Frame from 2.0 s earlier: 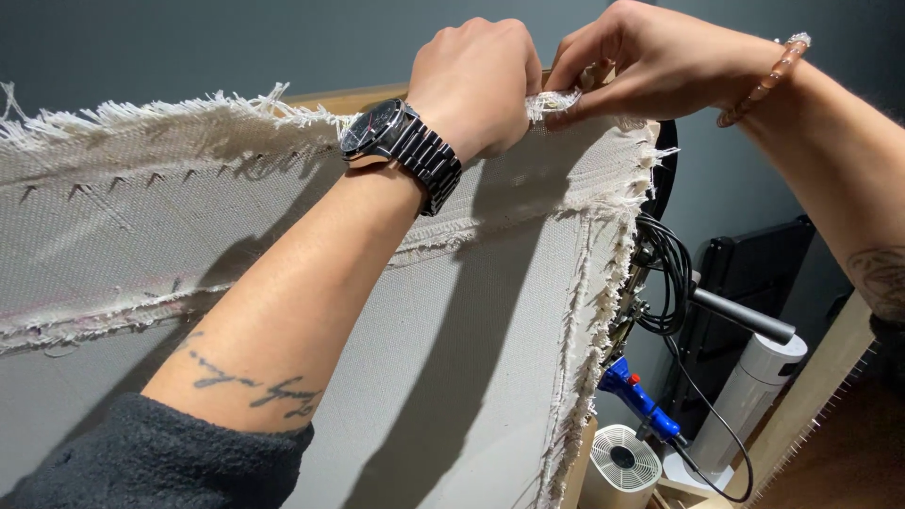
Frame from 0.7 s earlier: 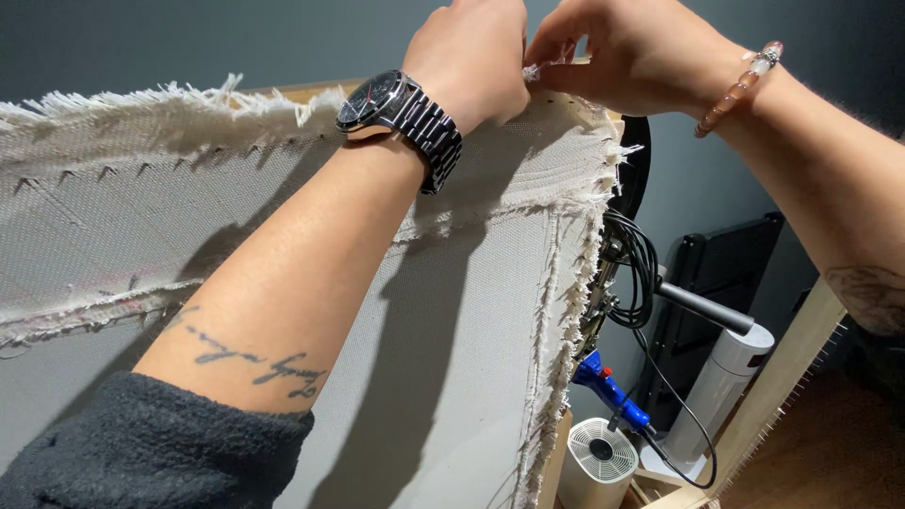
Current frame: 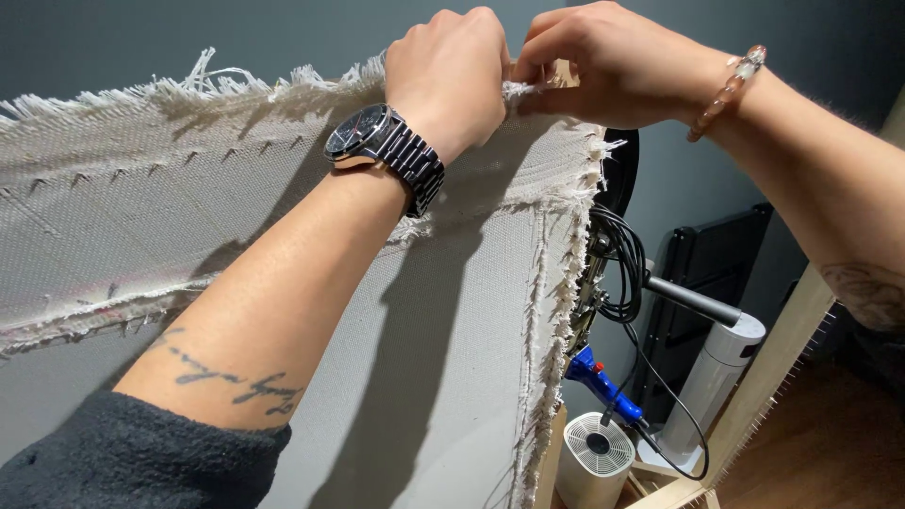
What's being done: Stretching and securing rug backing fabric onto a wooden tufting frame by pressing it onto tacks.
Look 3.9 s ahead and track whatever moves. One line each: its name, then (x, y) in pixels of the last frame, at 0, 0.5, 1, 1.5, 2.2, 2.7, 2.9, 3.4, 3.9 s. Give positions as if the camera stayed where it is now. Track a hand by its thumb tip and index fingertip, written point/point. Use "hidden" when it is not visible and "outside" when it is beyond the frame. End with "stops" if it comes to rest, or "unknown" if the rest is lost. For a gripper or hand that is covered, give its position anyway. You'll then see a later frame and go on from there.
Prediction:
white frayed rug backing fabric: (339, 339) (344, 338) (345, 341) (343, 344) (340, 344) (354, 336) (363, 336) stops
left hand: (472, 100)/(494, 75) (488, 95)/(487, 73) (476, 102)/(508, 86) (473, 107)/(503, 88) (472, 92)/(496, 73) (489, 88)/(510, 63) (517, 90)/(514, 58) (493, 94)/(516, 75) (508, 89)/(524, 74)
right hand: (517, 113)/(520, 96) (520, 116)/(524, 104) (518, 121)/(534, 103) (520, 116)/(521, 101) (516, 108)/(524, 93) (543, 114)/(555, 84) (535, 111)/(538, 98) (530, 105)/(536, 93) (550, 88)/(551, 90)

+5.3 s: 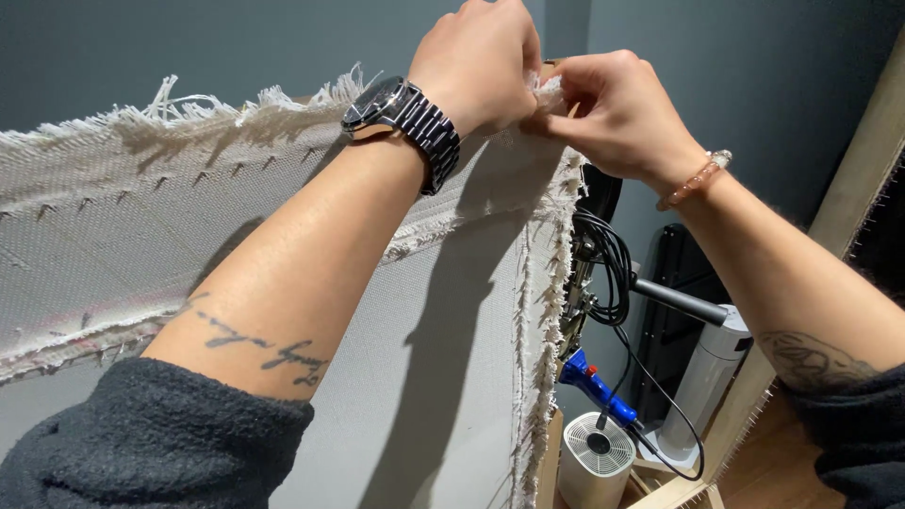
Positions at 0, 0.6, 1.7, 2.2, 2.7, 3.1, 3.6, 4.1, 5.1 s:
white frayed rug backing fabric: (353, 351) (352, 358) (350, 355) (355, 347) (340, 348) (339, 367) (354, 374) (242, 368) (245, 369)
left hand: (511, 84)/(529, 79) (493, 98)/(508, 90) (495, 100)/(511, 101) (505, 88)/(522, 72) (483, 84)/(508, 69) (438, 129)/(450, 121) (456, 120)/(466, 134) (476, 106)/(484, 125) (486, 126)/(481, 105)
right hand: (527, 124)/(565, 124) (533, 118)/(533, 110) (541, 109)/(558, 116) (546, 106)/(561, 108) (538, 108)/(541, 102) (512, 125)/(500, 108) (510, 115)/(505, 111) (530, 119)/(520, 109) (506, 146)/(529, 107)

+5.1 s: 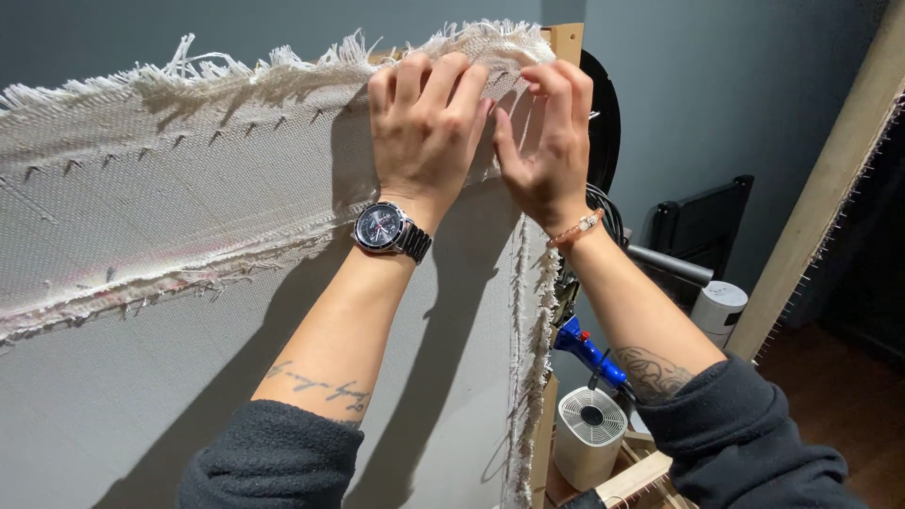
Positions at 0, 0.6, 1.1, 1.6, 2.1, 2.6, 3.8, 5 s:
white frayed rug backing fabric: (262, 318) (247, 329) (256, 324) (248, 324) (214, 344) (188, 350) (147, 390) (245, 364)
left hand: (484, 90)/(479, 69) (447, 157)/(447, 110) (455, 162)/(454, 94) (456, 163)/(446, 90) (440, 194)/(415, 113) (411, 183)/(392, 101) (382, 219)/(342, 135) (249, 117)/(270, 135)
right hand: (503, 109)/(524, 71) (473, 142)/(476, 96) (473, 148)/(472, 90) (468, 155)/(466, 91) (429, 178)/(428, 124) (396, 180)/(408, 110) (344, 198)/(354, 124) (314, 118)/(319, 116)

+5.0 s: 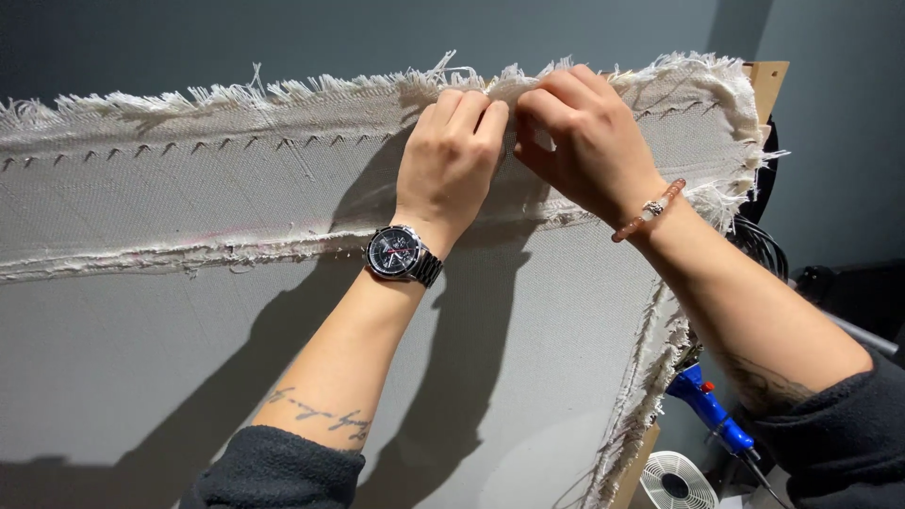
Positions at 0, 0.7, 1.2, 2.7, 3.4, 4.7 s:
white frayed rug backing fabric: (424, 318) (410, 319) (401, 324) (363, 329) (357, 329) (374, 354)
left hand: (477, 116)/(489, 133) (457, 115)/(463, 133) (454, 116)/(460, 139) (398, 126)/(401, 138) (361, 128)/(374, 149) (333, 141)/(328, 128)
right hand: (525, 123)/(531, 122) (500, 126)/(502, 123) (478, 129)/(487, 125) (442, 131)/(442, 132) (396, 138)/(405, 135) (358, 136)/(374, 150)

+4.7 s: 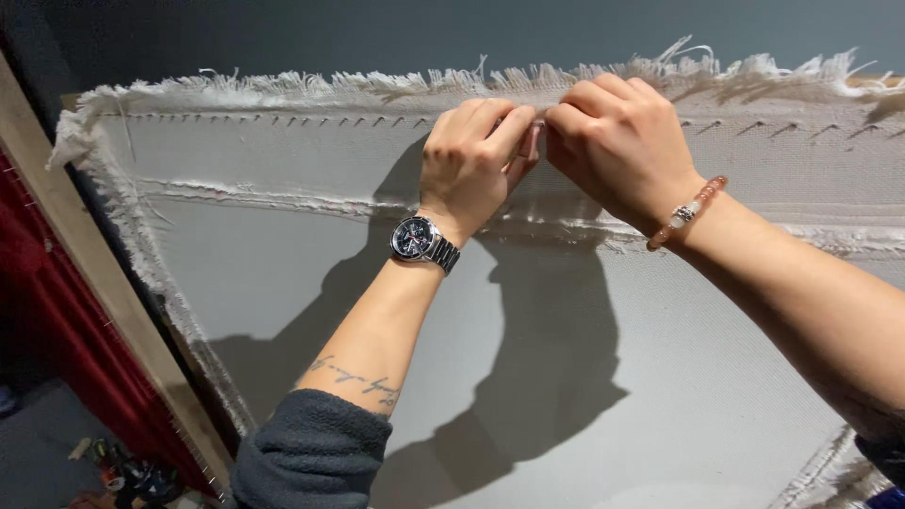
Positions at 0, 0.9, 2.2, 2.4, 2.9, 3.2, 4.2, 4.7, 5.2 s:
white frayed rug backing fabric: (523, 332) (490, 324) (376, 306) (368, 308) (368, 308) (386, 313) (375, 320) (361, 313) (351, 297)
left hand: (536, 126)/(533, 113) (486, 132)/(479, 125) (400, 124)/(407, 123) (397, 124)/(400, 128) (400, 129)/(405, 126) (416, 132)/(421, 120) (367, 125)/(373, 127) (385, 128)/(378, 132) (353, 129)/(350, 133)
right hand: (555, 124)/(568, 139) (514, 124)/(523, 135) (434, 123)/(436, 127) (436, 122)/(437, 126) (440, 125)/(444, 131) (430, 140)/(428, 126) (391, 131)/(392, 137) (381, 139)/(387, 135) (368, 132)/(377, 134)

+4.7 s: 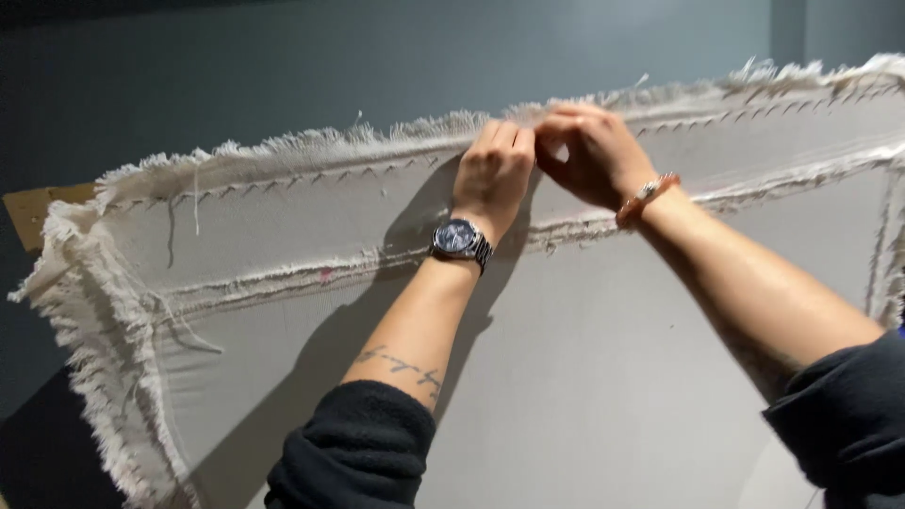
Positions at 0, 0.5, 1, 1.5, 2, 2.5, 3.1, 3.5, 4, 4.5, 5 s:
white frayed rug backing fabric: (530, 353) (509, 342) (501, 351) (494, 354) (498, 359) (486, 373) (475, 367) (473, 366) (468, 355) (453, 348) (448, 344)
left hand: (520, 149)/(522, 150) (478, 159)/(480, 162) (475, 158)/(483, 161) (429, 164)/(437, 161) (411, 160)/(422, 160) (366, 169)/(378, 169) (375, 160)/(376, 160) (351, 159)/(366, 154) (353, 170)/(357, 156) (320, 166)/(327, 147) (329, 169)/(318, 148)
right hand: (534, 153)/(542, 147) (527, 146)/(533, 147) (497, 156)/(504, 153) (456, 171)/(458, 164) (450, 164)/(455, 165) (405, 172)/(411, 167) (400, 167)/(385, 165) (386, 164)/(383, 149) (357, 168)/(370, 153) (345, 151)/(345, 152) (345, 159)/(337, 150)

